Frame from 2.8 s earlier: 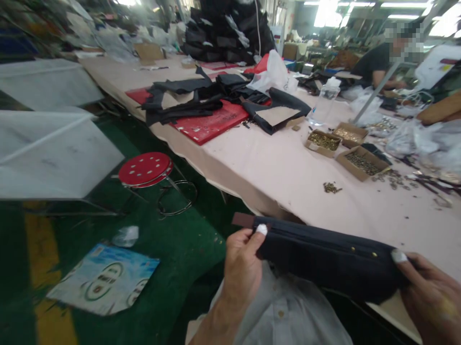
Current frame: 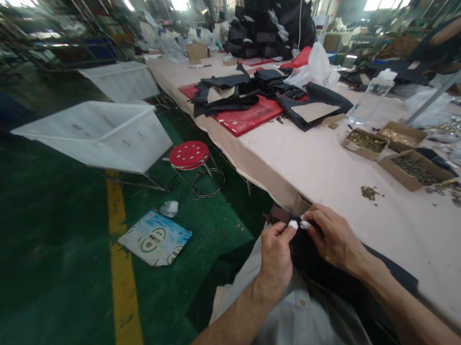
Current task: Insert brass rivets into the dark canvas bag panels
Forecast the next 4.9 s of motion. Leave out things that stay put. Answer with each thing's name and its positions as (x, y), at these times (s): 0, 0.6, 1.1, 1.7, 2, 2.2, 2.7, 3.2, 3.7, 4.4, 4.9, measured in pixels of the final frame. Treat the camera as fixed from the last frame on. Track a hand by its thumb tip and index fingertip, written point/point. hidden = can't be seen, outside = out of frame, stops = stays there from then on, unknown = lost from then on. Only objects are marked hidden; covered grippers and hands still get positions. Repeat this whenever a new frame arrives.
dark canvas bag panel: (328, 264) (335, 260) (336, 248) (335, 250) (337, 269) (336, 283) (342, 282) (348, 263) (375, 273) (382, 275) (345, 237)
brass rivet: (300, 223) (304, 220) (302, 216) (300, 215) (303, 226) (305, 225) (309, 221) (314, 217) (341, 259) hidden hidden
brass rivet: hidden hidden hidden (374, 201) (333, 221) (310, 230) (310, 226) (311, 222) (336, 262) hidden hidden
left hand: (298, 225)/(297, 236) (299, 223)/(299, 234) (299, 217)/(298, 220) (302, 218)/(297, 221) (301, 228)/(297, 236) (304, 230)/(300, 240) (312, 232)/(310, 239) (310, 222)/(308, 223) (352, 272)/(346, 263) (362, 268)/(332, 252) unknown
right hand: (309, 226)/(304, 224) (317, 217)/(316, 218) (378, 195)/(378, 200) (388, 204)/(386, 205) (346, 227)/(343, 225) (318, 237)/(314, 235) (320, 233)/(319, 233) (347, 245)/(348, 228) (389, 268)/(391, 223) (394, 304)/(388, 293) (408, 244)/(393, 221)

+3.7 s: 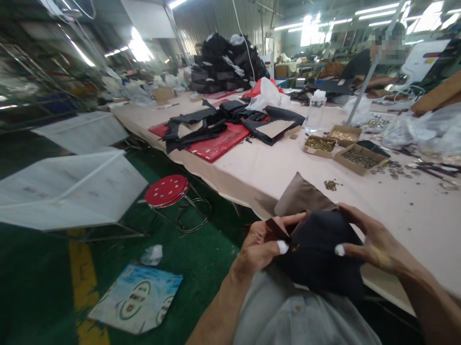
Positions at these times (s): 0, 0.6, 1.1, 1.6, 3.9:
dark canvas bag panel: (321, 249) (320, 247) (293, 227) (272, 211) (281, 194)
left hand: (288, 249)/(288, 245) (303, 245)/(288, 242) unknown
right hand: (340, 244)/(336, 207) (331, 267)/(325, 259) (336, 219)/(329, 205) (345, 213)/(324, 194) (336, 183)/(327, 169)

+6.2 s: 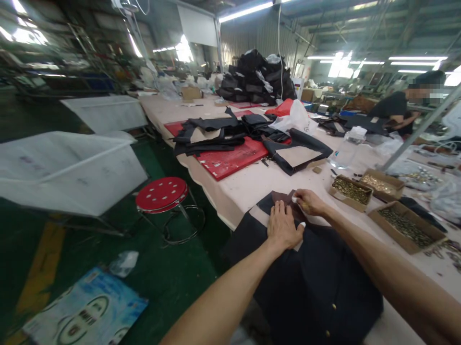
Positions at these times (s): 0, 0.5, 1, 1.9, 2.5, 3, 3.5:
dark canvas bag panel: (306, 276) (302, 272) (302, 270) (296, 265) (297, 267) (298, 270) (303, 280)
left hand: (304, 225)/(289, 205) (300, 224)/(288, 205) (300, 223)/(288, 205) (300, 217)/(291, 202) (302, 216)/(293, 203) (301, 217)/(292, 205) (298, 222)/(291, 209)
right hand: (298, 200)/(296, 202) (289, 202)/(289, 204) (288, 201)/(290, 201) unknown

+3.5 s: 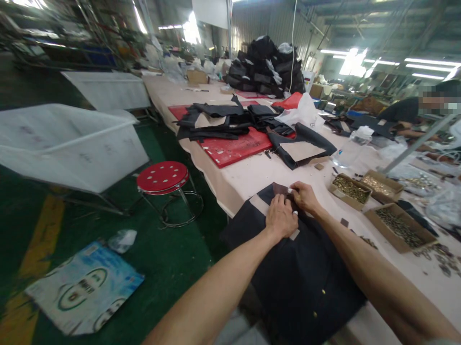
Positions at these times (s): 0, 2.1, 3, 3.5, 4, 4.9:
dark canvas bag panel: (295, 266) (297, 262) (298, 256) (401, 253) (334, 278) (303, 286)
left hand: (296, 213)/(290, 201) (294, 214)/(289, 200) (357, 317)/(338, 257) (364, 317)/(358, 283) (278, 206)/(276, 196) (301, 225)/(296, 200)
right hand: (292, 190)/(289, 190) (284, 192)/(286, 189) (371, 268)/(385, 265) (422, 281)/(404, 259) (422, 342)/(404, 288) (343, 245)/(350, 228)

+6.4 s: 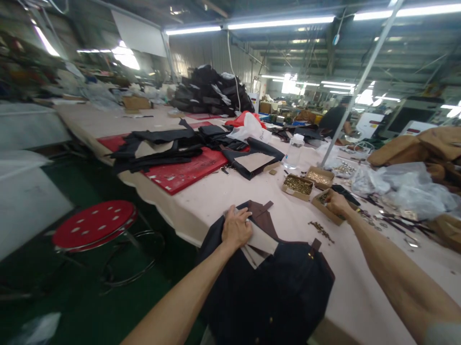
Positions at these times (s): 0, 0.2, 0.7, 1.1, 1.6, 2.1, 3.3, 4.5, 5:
dark canvas bag panel: (270, 278) (271, 286) (269, 292) (267, 293) (268, 292) (269, 287) (266, 292) hidden hidden
right hand: (328, 203)/(328, 202) (328, 201)/(325, 200) (263, 216)/(259, 215) (265, 217)/(261, 218) (263, 220)/(258, 221) (265, 216)/(265, 211) (326, 203)/(323, 202) unknown

